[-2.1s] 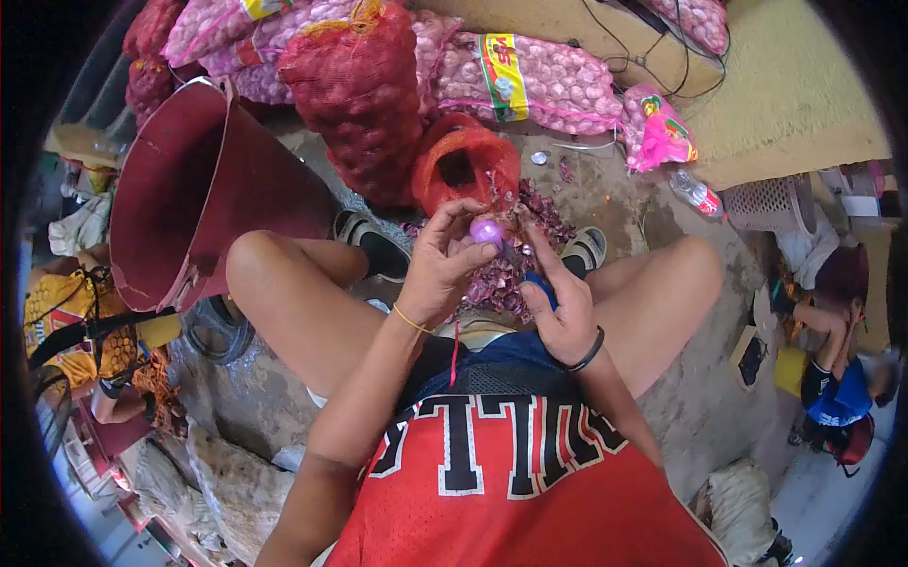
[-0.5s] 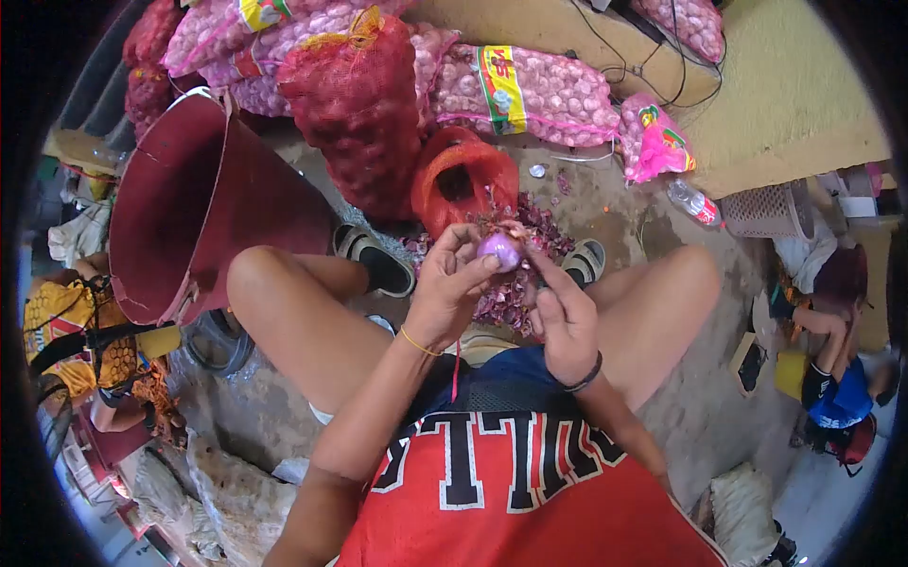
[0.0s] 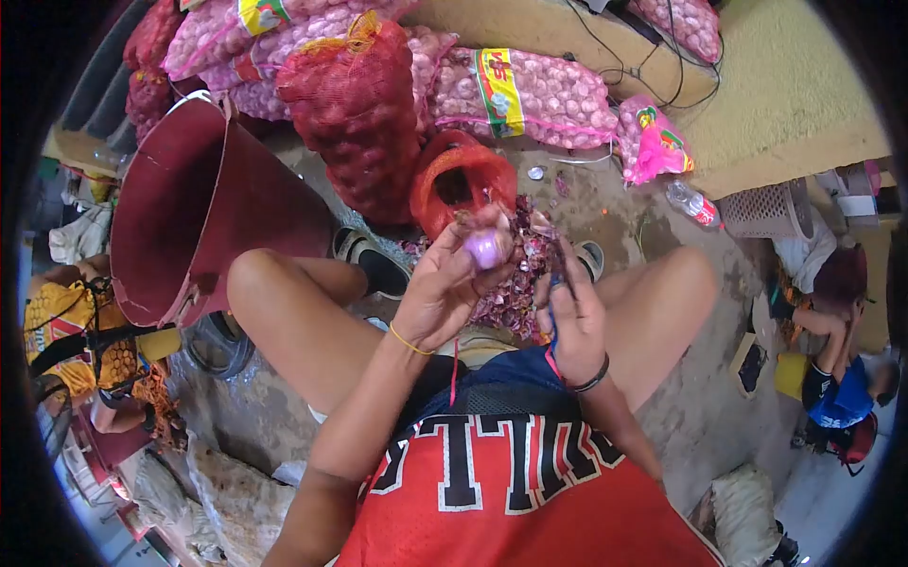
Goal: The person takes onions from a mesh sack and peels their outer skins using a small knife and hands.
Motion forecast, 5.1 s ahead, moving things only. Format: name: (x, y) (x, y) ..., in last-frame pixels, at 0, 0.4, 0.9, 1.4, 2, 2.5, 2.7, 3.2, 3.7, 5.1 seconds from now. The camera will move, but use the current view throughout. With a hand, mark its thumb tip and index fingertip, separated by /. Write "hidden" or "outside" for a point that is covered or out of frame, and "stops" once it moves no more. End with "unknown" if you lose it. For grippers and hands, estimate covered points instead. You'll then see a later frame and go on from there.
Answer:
small blue-handled knife: (555, 281) (531, 286) (513, 274) (542, 285) (546, 274) (549, 273) (555, 275) (539, 277) stops
left hand: (472, 256)/(483, 207) (480, 251)/(484, 207) (481, 247)/(483, 209) (480, 254)/(494, 216) (478, 246)/(487, 229) (490, 264)/(490, 226) (490, 270)/(486, 226) (500, 283)/(488, 238) (464, 245)/(475, 219) (478, 260)/(482, 229)
right hand: (555, 288)/(554, 242) (522, 298)/(529, 243) (518, 289)/(518, 241) (549, 268)/(538, 230) (546, 281)/(548, 231) (547, 279)/(541, 245) (559, 269)/(555, 231) (530, 283)/(554, 232) (536, 288)/(536, 248) (534, 285)/(523, 248)

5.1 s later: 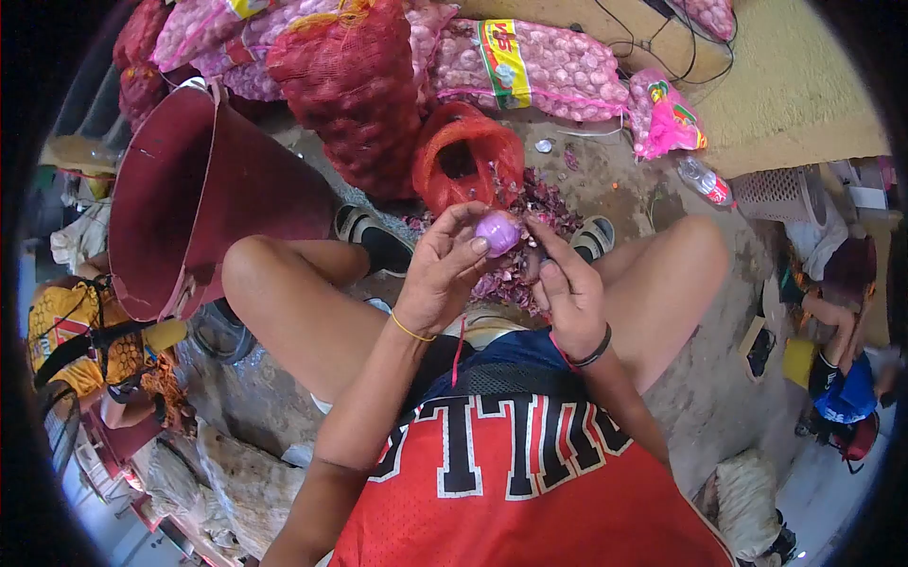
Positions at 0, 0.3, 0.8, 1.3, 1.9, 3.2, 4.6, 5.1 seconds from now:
red onion: (498, 234) (494, 238) (489, 235) (217, 144) hidden hidden hidden hidden
red onion: hidden hidden hidden hidden hidden (483, 179) (491, 240) (497, 243)
small blue-handled knife: (543, 261) (547, 267) (547, 260) (588, 243) (551, 243) (544, 225) (536, 270) (535, 270)
left hand: (482, 241)/(486, 207) (483, 245)/(489, 205) (489, 257)/(482, 202) (209, 183)/(232, 139) (472, 174)/(474, 163) (481, 189)/(477, 159) (487, 260)/(488, 207) (505, 264)/(501, 214)
right hand: (543, 267)/(531, 228) (553, 269)/(538, 223) (551, 269)/(535, 226) (579, 257)/(576, 216) (523, 249)/(544, 245) (543, 236)/(538, 204) (540, 270)/(525, 232) (536, 275)/(528, 227)

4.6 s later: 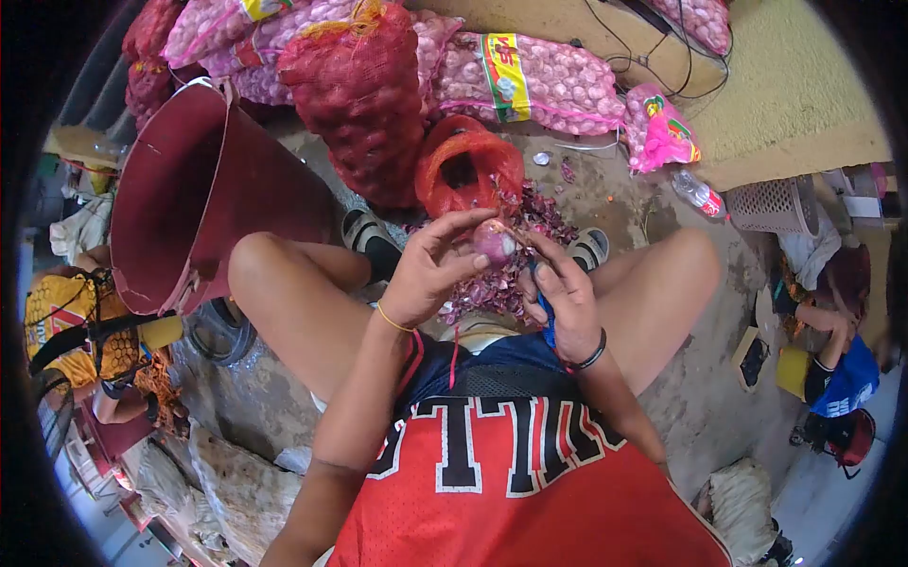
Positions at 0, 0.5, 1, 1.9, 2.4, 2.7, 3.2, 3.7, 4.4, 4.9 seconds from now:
red onion: (494, 242) (499, 246) (470, 229) (489, 236) (485, 237) (476, 225) (485, 226) (481, 223) (485, 232) (488, 228)
small blue-handled knife: (535, 272) (534, 271) (531, 264) (537, 273) (563, 266) (579, 260) (525, 261) (542, 268) (524, 270) (547, 258)
left hand: (490, 261)/(491, 212) (506, 266)/(503, 219) (468, 242)/(461, 201) (491, 256)/(471, 213) (478, 245)/(474, 202) (475, 234)/(469, 194) (497, 253)/(461, 211) (484, 238)/(475, 195) (492, 247)/(479, 209) (484, 244)/(475, 202)
right hand: (539, 272)/(524, 236) (535, 276)/(528, 231) (524, 279)/(528, 234) (537, 270)/(524, 230) (573, 262)/(557, 221) (583, 255)/(574, 213) (519, 273)/(523, 220) (548, 267)/(536, 222) (518, 282)/(520, 228) (546, 266)/(540, 226)

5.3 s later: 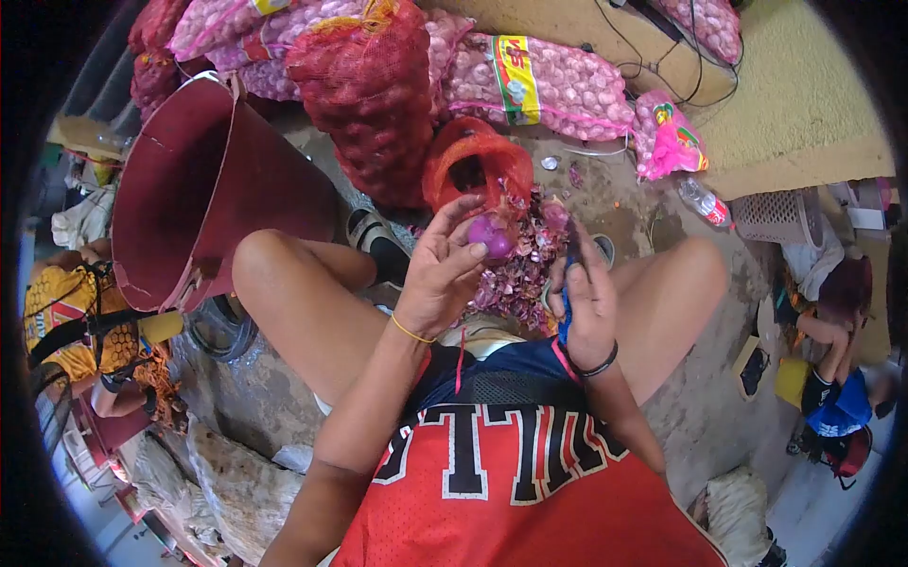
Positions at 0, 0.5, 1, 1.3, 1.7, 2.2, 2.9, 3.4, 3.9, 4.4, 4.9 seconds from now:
red onion: (491, 235) (501, 239) (504, 241) (500, 236) (504, 251) (490, 275) hidden hidden hidden hidden hidden
small blue-handled knife: (570, 269) (541, 275) (563, 268) (553, 270) (539, 275) (548, 283) (533, 272) (525, 265) (534, 265) (535, 248) (542, 244)
left hand: (485, 246)/(482, 200) (484, 240)/(490, 211) (490, 243)/(497, 214) (502, 247)/(493, 213) (514, 269)/(498, 231) (492, 293)/(483, 251) (488, 185)/(486, 179) (483, 184)/(475, 179) (487, 187)/(479, 182) (483, 186)/(475, 180) (484, 181)/(474, 172)
right hand: (572, 269)/(572, 222) (533, 289)/(538, 235) (559, 277)/(556, 234) (548, 281)/(557, 232) (533, 287)/(554, 225) (540, 280)/(554, 238) (525, 284)/(516, 248) (526, 272)/(525, 260) (532, 269)/(528, 259) (528, 250)/(528, 235) (530, 240)/(530, 231)

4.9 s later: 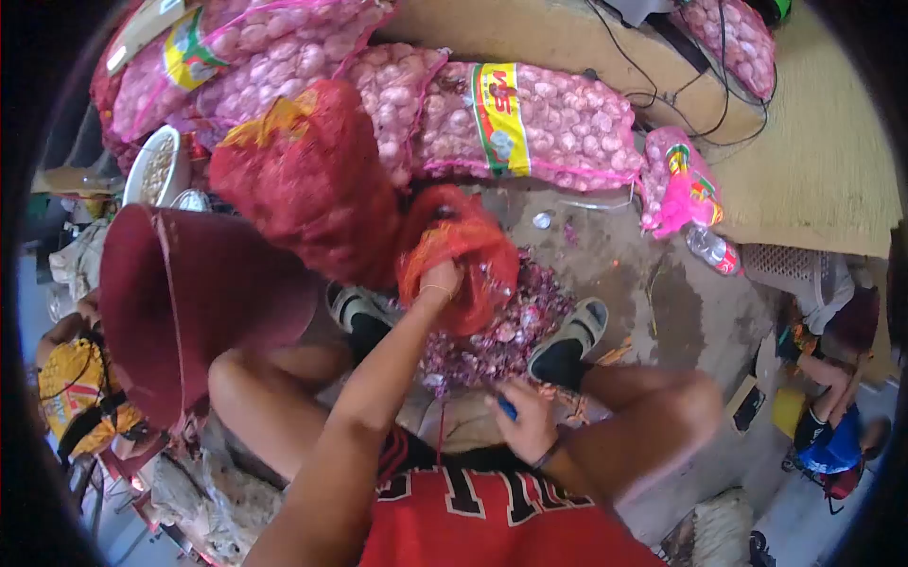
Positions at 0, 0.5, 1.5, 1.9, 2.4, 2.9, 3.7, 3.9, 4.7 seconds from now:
red onion: hidden (428, 435) (442, 457) (440, 470) (425, 446) (442, 459) (429, 468) (445, 463) (459, 466)
small blue-handled knife: (504, 404) (486, 469) (479, 480) (495, 480) (483, 474) (488, 477) (501, 459) (484, 491) (489, 479)
left hand: (461, 268)/(451, 254) (432, 459)/(421, 404) (451, 478)/(431, 434) (435, 490)/(431, 432) (429, 469)/(408, 417) (438, 486)/(432, 428) (420, 488)/(421, 432) (432, 484)/(435, 432) (461, 482)/(455, 447)
right hand: (491, 403)/(494, 385) (476, 482)/(483, 442) (473, 491)/(480, 449) (501, 476)/(493, 433) (477, 490)/(485, 446) (485, 489)/(485, 455) (495, 472)/(507, 433) (478, 500)/(487, 462) (482, 484)/(486, 455)

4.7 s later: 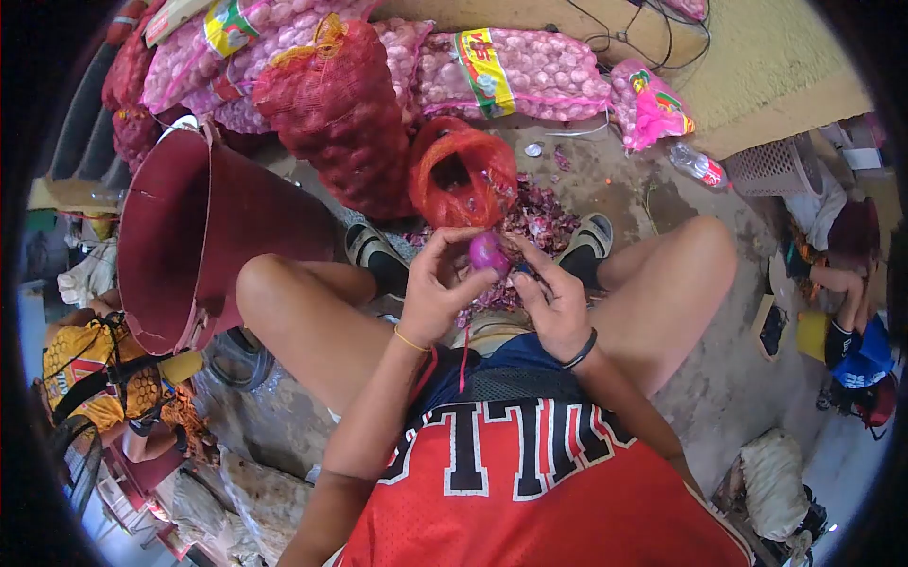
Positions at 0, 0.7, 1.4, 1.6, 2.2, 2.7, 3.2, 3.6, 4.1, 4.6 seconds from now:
red onion: (490, 255) (491, 272) (502, 268) (502, 265) (473, 246) (460, 238) (480, 294) (470, 343) (172, 240) hidden
small blue-handled knife: (524, 268) (541, 267) (538, 274) (534, 280) (534, 287) (527, 280) (529, 327) (519, 361) hidden hidden
left hand: (495, 274)/(482, 233) (476, 300)/(483, 241) (499, 291)/(501, 237) (505, 292)/(505, 242) (483, 268)/(461, 215) (469, 262)/(444, 216) (491, 321)/(465, 265) (468, 367)/(454, 313) (167, 268)/(185, 228) (464, 179)/(459, 177)
right hand: (518, 276)/(515, 235) (561, 257)/(536, 235) (549, 271)/(527, 232) (544, 275)/(524, 235) (524, 301)/(531, 238) (523, 295)/(529, 241) (508, 331)/(539, 248) (505, 363)/(524, 292) (542, 304)/(513, 267) (516, 265)/(487, 241)

